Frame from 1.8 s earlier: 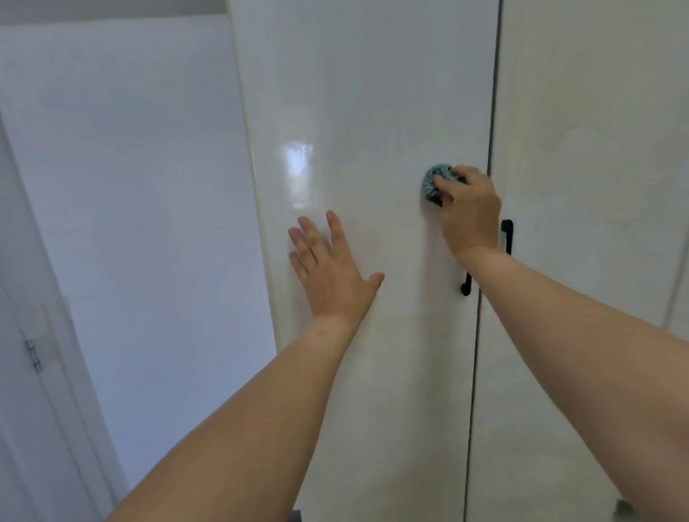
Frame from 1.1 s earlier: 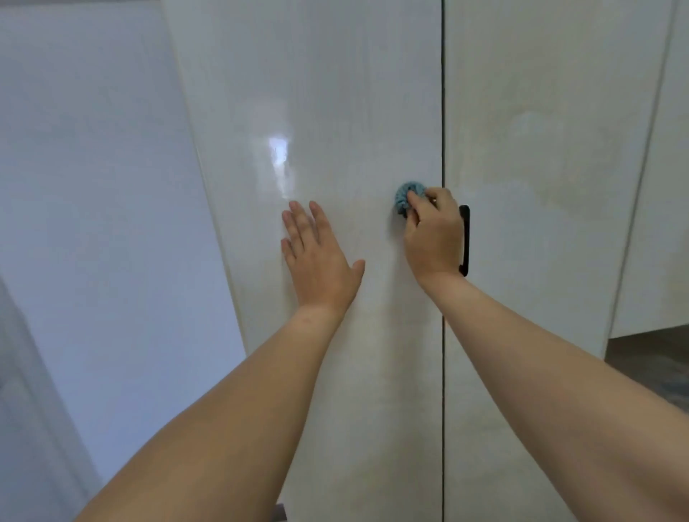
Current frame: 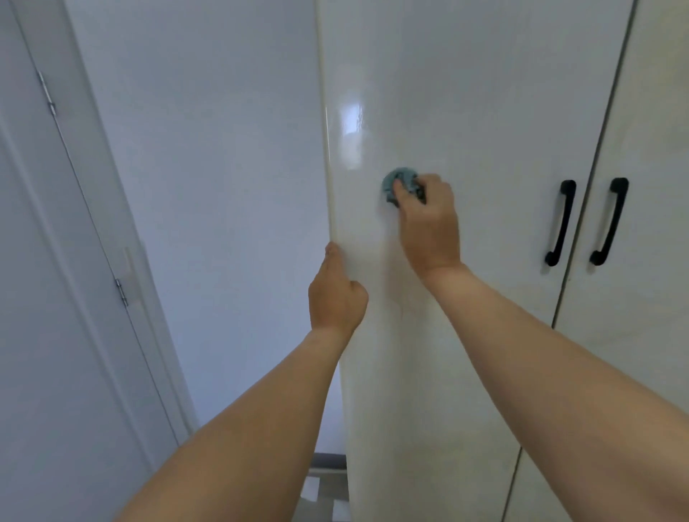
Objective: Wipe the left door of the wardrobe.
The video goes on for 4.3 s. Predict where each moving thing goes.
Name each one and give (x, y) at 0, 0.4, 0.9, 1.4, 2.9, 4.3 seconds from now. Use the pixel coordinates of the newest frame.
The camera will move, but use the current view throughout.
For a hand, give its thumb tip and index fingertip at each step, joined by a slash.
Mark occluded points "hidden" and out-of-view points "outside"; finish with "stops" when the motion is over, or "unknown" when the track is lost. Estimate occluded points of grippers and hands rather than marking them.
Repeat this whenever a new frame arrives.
blue-green cleaning cloth: (402, 186) (456, 221) (571, 199) (570, 271) (358, 267) (529, 307)
left hand: (344, 287)/(329, 243) (399, 277)/(338, 243) (440, 263)/(353, 233) (438, 264)/(354, 232) (336, 316)/(348, 304) (428, 298)/(338, 295)
right hand: (398, 196)/(400, 189) (456, 232)/(459, 220) (580, 212)/(579, 202) (579, 290)/(574, 280) (369, 276)/(368, 273) (536, 321)/(531, 306)

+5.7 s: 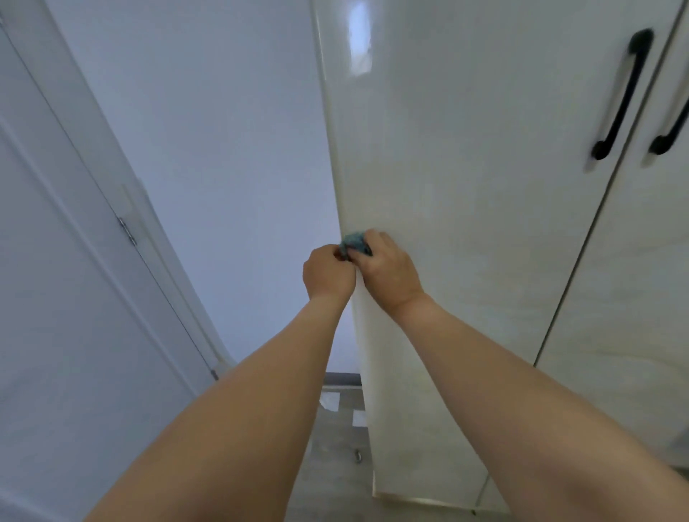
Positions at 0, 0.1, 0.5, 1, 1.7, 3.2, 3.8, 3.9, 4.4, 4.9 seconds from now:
blue-green cleaning cloth: (354, 246) (364, 248) (418, 251) (553, 244) (399, 256) (512, 250) (459, 282) (411, 289) (357, 286) (410, 296)
left hand: (338, 264)/(346, 253) (346, 261)/(348, 243) (394, 263)/(345, 244) (395, 278)/(336, 243) (362, 289)/(340, 249) (403, 280)/(356, 265) (377, 295)/(346, 272) (364, 307)/(342, 283) (361, 318)/(354, 292) (376, 320)/(344, 298)
right hand: (360, 261)/(355, 252) (371, 267)/(368, 257) (436, 261)/(432, 256) (556, 256)/(563, 245) (402, 266)/(394, 264) (511, 267)/(504, 242) (455, 302)/(446, 277) (422, 308)/(403, 291) (361, 302)/(347, 287) (421, 309)/(400, 293)

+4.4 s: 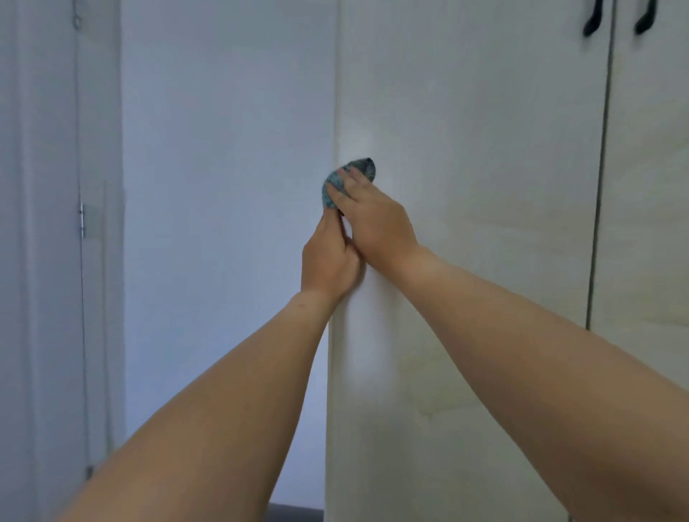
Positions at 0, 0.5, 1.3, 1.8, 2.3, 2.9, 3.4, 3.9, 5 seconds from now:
blue-green cleaning cloth: (346, 182) (410, 201) (579, 200) (543, 223) (367, 220) (359, 235) (397, 263) (478, 276) (334, 296)
left hand: (345, 232)/(340, 199) (364, 234)/(326, 210) (391, 222)/(322, 213) (387, 226)/(325, 212) (342, 284)/(357, 263) (345, 301)/(344, 291) (375, 306)/(325, 271) (368, 305)/(319, 282) (337, 357)/(335, 322)
right hand: (347, 211)/(333, 185) (424, 225)/(398, 199) (574, 222)/(574, 189) (532, 245)/(525, 220) (382, 233)/(353, 216) (364, 249)/(341, 223) (407, 283)/(389, 269) (488, 288)/(485, 282) (335, 295)/(331, 286)

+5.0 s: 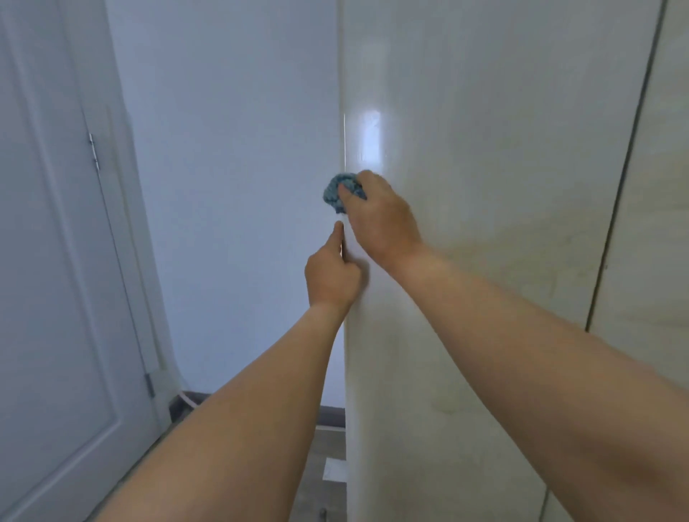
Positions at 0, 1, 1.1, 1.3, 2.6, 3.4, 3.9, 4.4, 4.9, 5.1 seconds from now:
blue-green cleaning cloth: (344, 192) (518, 206) (550, 205) (581, 214) (435, 256) (458, 284) (365, 271) (374, 275) (462, 305) (540, 302)
left hand: (350, 255)/(347, 224) (381, 261)/(356, 244) (382, 264)/(350, 243) (383, 267)/(352, 245) (403, 285)/(358, 248) (393, 290)/(370, 244) (342, 315)/(344, 293) (352, 320)/(347, 302) (369, 324)/(338, 307) (372, 326)/(338, 309)
right hand: (345, 190)/(341, 182) (512, 213)/(520, 202) (532, 218)/(544, 195) (562, 224)/(570, 203) (457, 273)/(439, 252) (455, 284)/(457, 285) (366, 283)/(364, 274) (374, 276)/(380, 272) (473, 321)/(468, 297) (529, 318)/(535, 293)

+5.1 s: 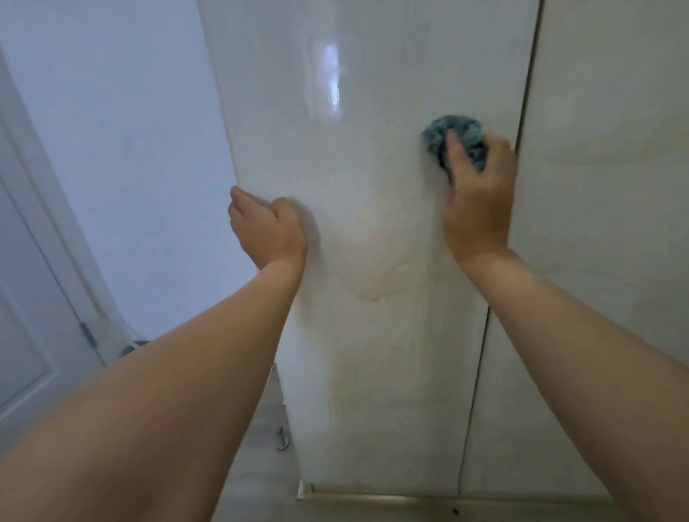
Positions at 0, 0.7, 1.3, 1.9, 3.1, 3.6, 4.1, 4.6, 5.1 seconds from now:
blue-green cleaning cloth: (454, 142) (232, 159) (398, 190) (391, 258) (328, 284) (417, 278) (319, 298) (283, 307) (430, 294)
left hand: (269, 201)/(233, 190) (229, 232)/(248, 211) (280, 249)/(238, 230) (277, 257)/(244, 235) (305, 292)/(254, 268) (296, 307)/(254, 274) (272, 322)/(258, 293) (259, 338)/(260, 315) (300, 340)/(262, 309)
right hand: (442, 162)/(451, 134) (237, 180)/(229, 153) (411, 211)/(404, 180) (400, 276)/(399, 249) (348, 300)/(336, 278) (400, 292)/(411, 270) (318, 311)/(312, 288) (278, 320)/(286, 316) (421, 315)/(430, 289)

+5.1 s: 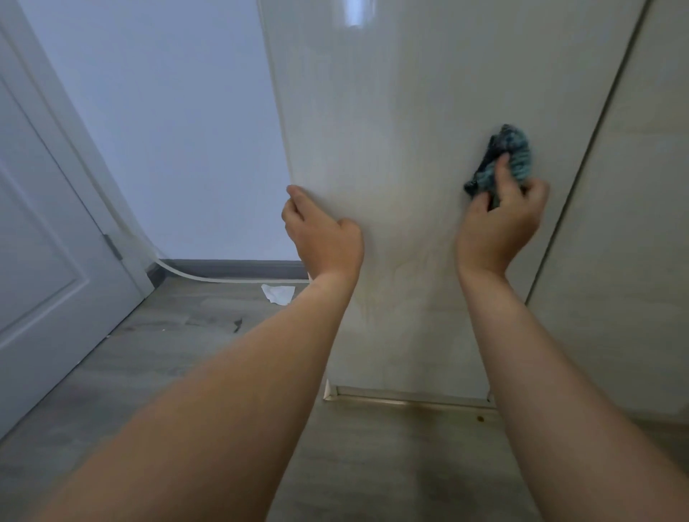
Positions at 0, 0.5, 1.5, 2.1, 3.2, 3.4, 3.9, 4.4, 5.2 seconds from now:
blue-green cleaning cloth: (501, 165) (470, 205) (319, 223) (431, 244) (310, 241) (315, 277) (328, 319) (348, 313) (385, 290)
left hand: (334, 225)/(290, 187) (332, 229)/(291, 190) (292, 261)/(303, 240) (354, 252)/(297, 235) (300, 262)/(295, 233) (309, 288)/(309, 273) (328, 328)/(324, 325) (342, 323)/(345, 312) (381, 306)/(380, 304)
right hand: (486, 192)/(501, 159) (461, 231)/(466, 204) (318, 238)/(326, 244) (440, 266)/(435, 251) (308, 266)/(309, 271) (327, 282)/(320, 271) (342, 329)/(341, 332) (360, 322)/(358, 322) (401, 292)/(396, 288)

